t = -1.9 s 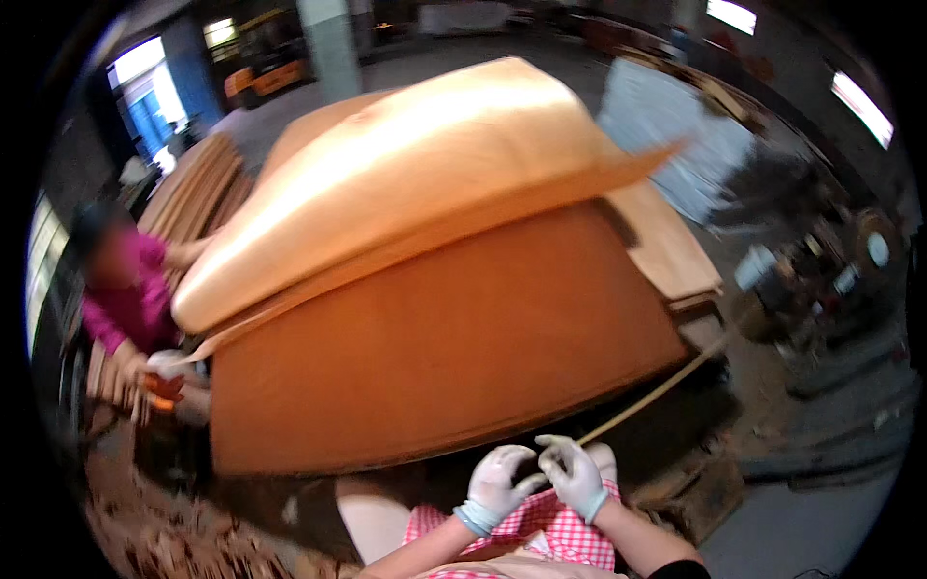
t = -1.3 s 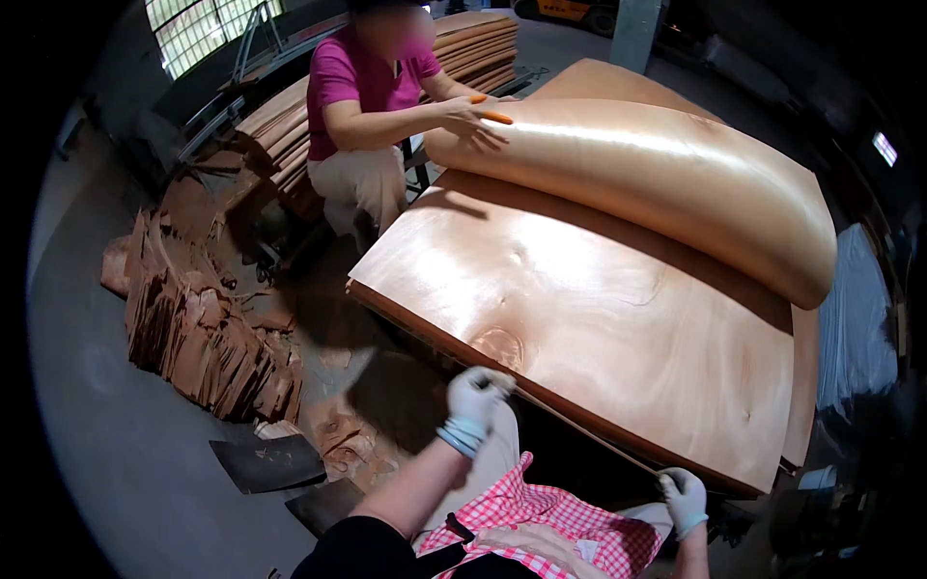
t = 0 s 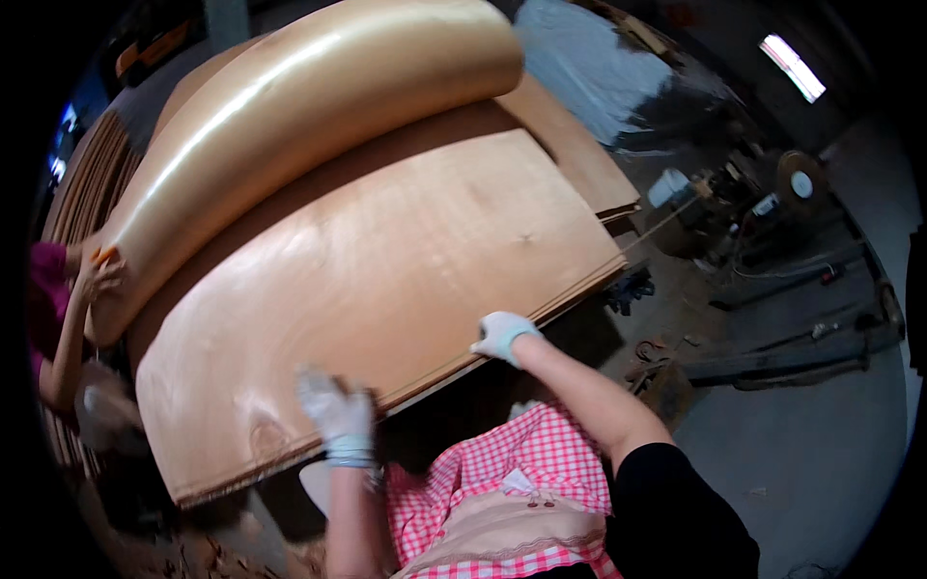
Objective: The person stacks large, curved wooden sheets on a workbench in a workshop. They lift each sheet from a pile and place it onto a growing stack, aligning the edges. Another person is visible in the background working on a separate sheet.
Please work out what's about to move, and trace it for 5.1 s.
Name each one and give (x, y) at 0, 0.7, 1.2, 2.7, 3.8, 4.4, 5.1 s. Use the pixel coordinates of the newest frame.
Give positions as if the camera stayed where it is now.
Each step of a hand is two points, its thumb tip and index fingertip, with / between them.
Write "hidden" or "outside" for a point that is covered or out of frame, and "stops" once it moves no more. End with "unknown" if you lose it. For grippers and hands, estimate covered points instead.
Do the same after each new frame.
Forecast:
narrow brown paper tape: (427, 379) (528, 320) (619, 288) (288, 451) (474, 348) (538, 314) (589, 346)
left hand: (351, 386)/(310, 364) (433, 366)/(389, 328) (474, 366)/(452, 347) (179, 481)/(180, 486) (457, 352)/(417, 314) (442, 363)/(404, 325) (482, 428)/(472, 415)
right hand: (474, 349)/(487, 337) (608, 270)/(607, 267) (562, 319)/(561, 317) (474, 376)/(480, 373) (480, 345)/(487, 336) (613, 269)/(612, 267) (479, 434)/(471, 426)

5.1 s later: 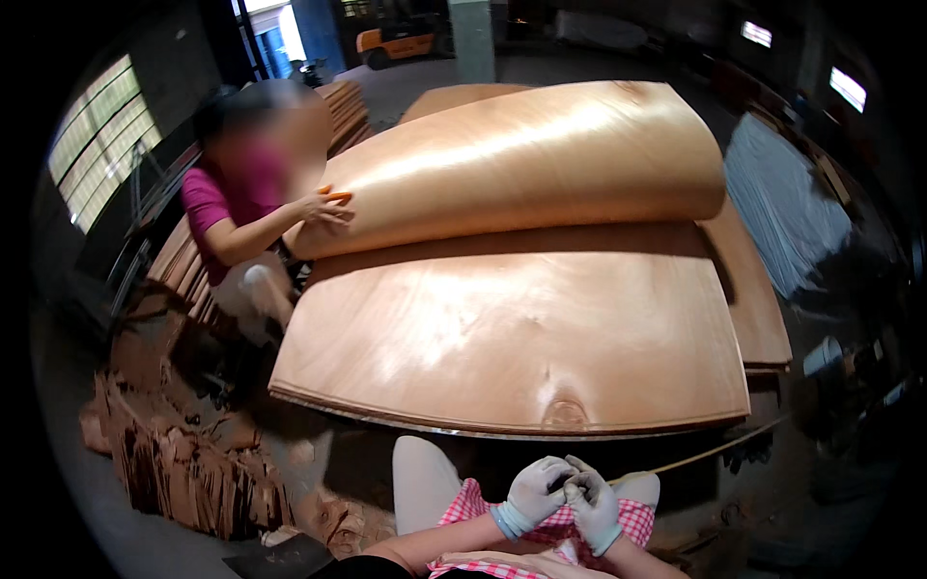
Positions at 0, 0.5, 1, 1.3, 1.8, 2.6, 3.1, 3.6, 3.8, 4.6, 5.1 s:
narrow brown paper tape: (688, 460) (652, 471) (643, 469) (549, 480) (547, 480) (518, 442) (402, 416) (405, 416) (428, 421) (586, 428) (636, 429)
left hand: (571, 487)/(571, 472) (533, 484)/(537, 481) (532, 475)/(535, 472) (533, 474)/(536, 471) (534, 474)/(538, 472) (438, 438)/(436, 432) (289, 379)/(288, 382) (292, 385)/(288, 384) (288, 385)/(281, 385) (569, 424)/(557, 374) unknown
right hand: (567, 488)/(565, 480) (535, 486)/(535, 467) (556, 486)/(559, 481) (558, 487)/(562, 484) (558, 487)/(560, 484) (617, 454)/(615, 451) (577, 439)/(581, 441) (560, 429)/(567, 432) (601, 423)/(611, 427) (594, 428)/(602, 427) (743, 414)/(742, 413)

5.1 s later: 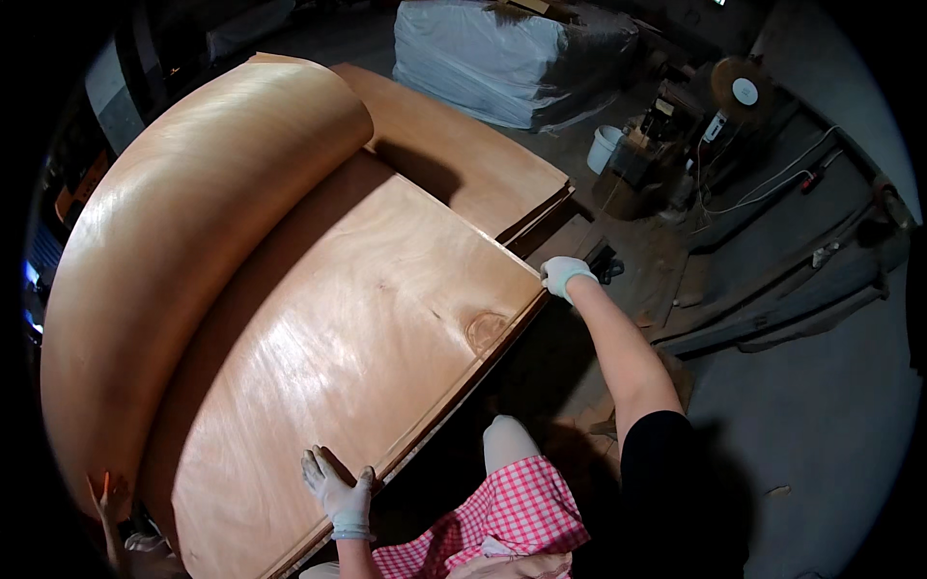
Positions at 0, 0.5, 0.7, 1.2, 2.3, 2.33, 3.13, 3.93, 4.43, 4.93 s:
narrow brown paper tape: (452, 388) (443, 401) (488, 412) (362, 537) (307, 536) (306, 537) (408, 435) (575, 275) (474, 472) (380, 542)
right hand: (546, 283)/(546, 280) (499, 354)/(504, 351) (427, 504)/(429, 496) (387, 519)/(388, 515) (401, 441)/(417, 424) (402, 440)/(418, 424) (439, 405)/(443, 394) (527, 318)/(533, 311) (404, 558)/(400, 550) (389, 547)/(382, 533)

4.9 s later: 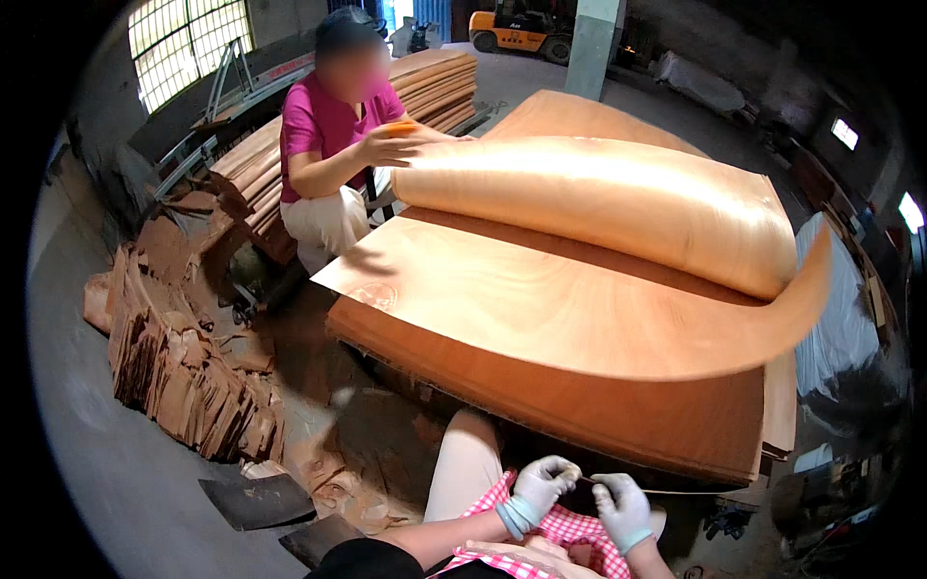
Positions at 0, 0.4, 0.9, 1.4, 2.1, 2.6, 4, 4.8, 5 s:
narrow brown paper tape: (587, 479) (538, 425) (466, 393) (503, 409) (627, 453) (674, 471) (490, 400) (592, 445) (627, 455)
left hand: (572, 475)/(574, 472) (424, 366)/(421, 365) (344, 316)/(338, 321) (336, 322)/(313, 313) (607, 445)/(612, 397) (588, 440)/(597, 390) (342, 320)/(339, 317) (539, 394)/(535, 357) (615, 443)/(619, 398)
right hand: (601, 488)/(602, 477) (678, 477)/(679, 476) (623, 453)/(627, 457) (646, 457)/(656, 462) (641, 456)/(642, 456) (737, 483)/(738, 482) (666, 466)/(672, 468) (640, 458)/(647, 462) (640, 457)/(645, 459)

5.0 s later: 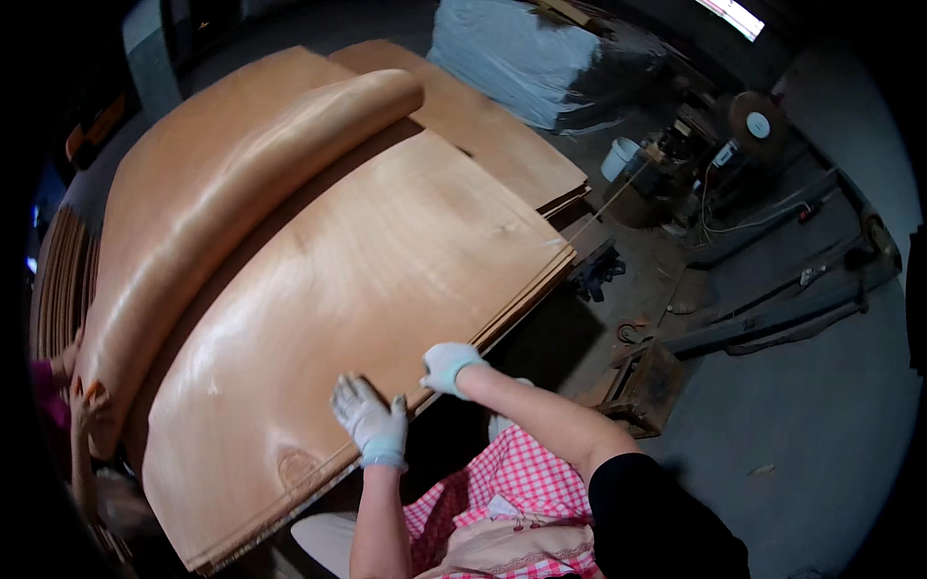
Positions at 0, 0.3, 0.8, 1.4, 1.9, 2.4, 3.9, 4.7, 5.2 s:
narrow brown paper tape: (417, 395) (463, 349) (484, 334) (598, 256) (527, 371) (373, 480) (283, 516) (312, 478) (417, 389)
left hand: (395, 401)/(345, 373) (385, 411)/(333, 383) (379, 418)/(334, 388) (384, 415)/(351, 397) (428, 486)/(421, 478) (342, 498)/(340, 497) (203, 556)/(205, 561) (195, 552)/(181, 572) (403, 393)/(348, 365)
right hand: (429, 382)/(438, 372) (531, 293)/(528, 290) (563, 260)/(559, 260) (539, 304)/(541, 302) (422, 498)/(409, 483) (410, 463)/(412, 457) (433, 383)/(446, 374) (443, 373)/(460, 359) (427, 380)/(436, 369)

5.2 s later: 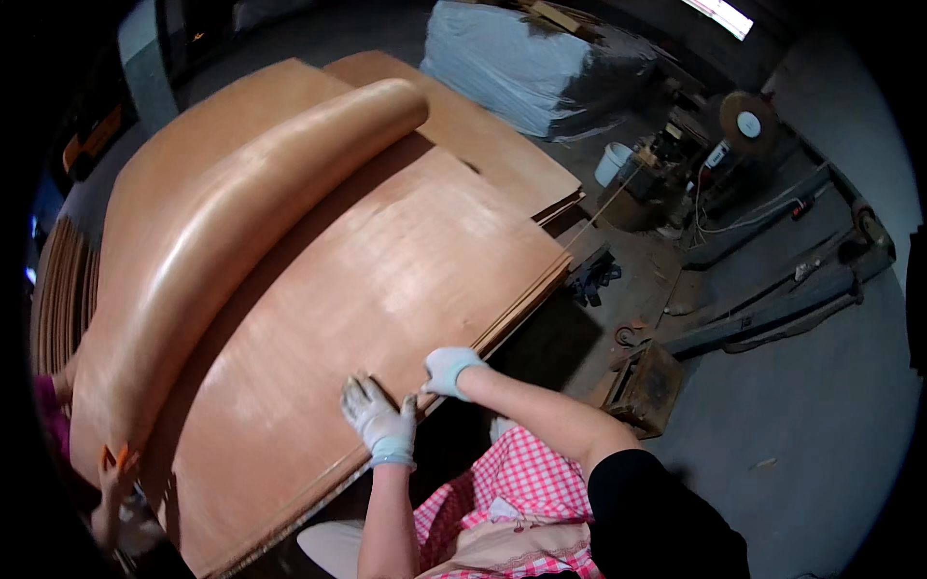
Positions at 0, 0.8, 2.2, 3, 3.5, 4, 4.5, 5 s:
narrow brown paper tape: (420, 395) (485, 338) (289, 501) (329, 474) (430, 385) (486, 340) (566, 280) (368, 467)
left hand: (407, 400)/(353, 373) (394, 415)/(344, 386) (210, 553)/(213, 558) (209, 545)/(191, 557) (409, 397)/(364, 373) (401, 410)/(357, 385) (455, 413)/(436, 402) (323, 496)/(322, 498)
right hand: (429, 387)/(438, 376) (568, 264)/(574, 265) (450, 370)/(456, 360) (446, 382)/(459, 366) (448, 372)/(449, 365) (557, 269)/(559, 265) (506, 345)/(506, 340) (419, 436)/(414, 425)

